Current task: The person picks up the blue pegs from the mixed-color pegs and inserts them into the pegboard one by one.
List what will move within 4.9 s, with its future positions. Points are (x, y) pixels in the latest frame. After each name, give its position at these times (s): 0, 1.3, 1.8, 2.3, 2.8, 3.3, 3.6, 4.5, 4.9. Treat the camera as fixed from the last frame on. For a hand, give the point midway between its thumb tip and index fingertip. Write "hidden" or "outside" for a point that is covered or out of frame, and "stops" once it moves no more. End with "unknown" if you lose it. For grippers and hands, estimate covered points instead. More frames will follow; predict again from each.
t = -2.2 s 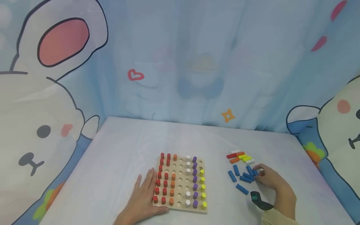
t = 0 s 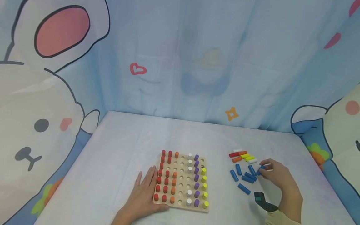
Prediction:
blue wooden peg: (261, 170) (246, 160) (238, 158) (228, 155) (218, 153) (210, 152) (204, 151) (190, 153) (186, 155)
right hand: (268, 166) (257, 157) (248, 156) (239, 154) (229, 152) (219, 151) (214, 151) (199, 152) (197, 154)

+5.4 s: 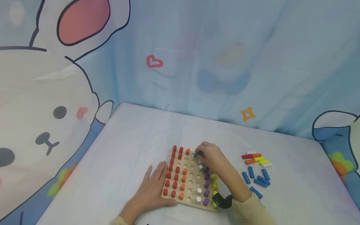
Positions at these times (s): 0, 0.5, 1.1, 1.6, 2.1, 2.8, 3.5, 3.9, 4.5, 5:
right hand: (206, 154) (204, 152) (203, 152) (202, 152) (203, 152) (204, 152) (227, 151) (241, 151) (254, 151) (273, 152)

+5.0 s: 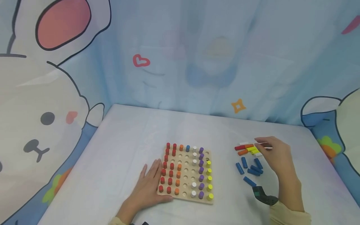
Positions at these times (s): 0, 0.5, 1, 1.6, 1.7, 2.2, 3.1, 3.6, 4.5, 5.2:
blue wooden peg: (258, 163) (258, 163) (258, 163) (258, 163) (258, 163) (257, 163) (257, 162) (256, 161) (254, 159) (252, 158)
right hand: (264, 142) (269, 152) (270, 161) (268, 162) (267, 162) (266, 162) (264, 162) (264, 161) (262, 159) (259, 158)

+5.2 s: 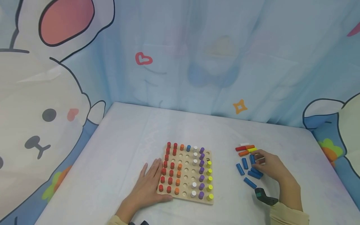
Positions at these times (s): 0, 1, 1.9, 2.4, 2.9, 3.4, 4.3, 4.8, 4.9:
blue wooden peg: (253, 159) (251, 158) (251, 158) (250, 158) (250, 158) (249, 157) (251, 155) stops

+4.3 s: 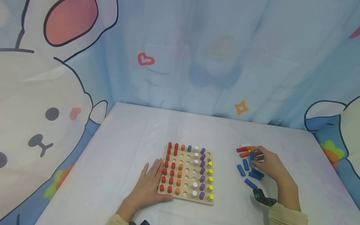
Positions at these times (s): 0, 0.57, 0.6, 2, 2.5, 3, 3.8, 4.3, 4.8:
blue wooden peg: (252, 156) (250, 155) (250, 154) (242, 151) (239, 152) (235, 153) (226, 153) (221, 152) (214, 149)
right hand: (258, 157) (257, 155) (257, 155) (248, 150) (245, 150) (242, 150) (234, 152) (231, 150) (225, 147)

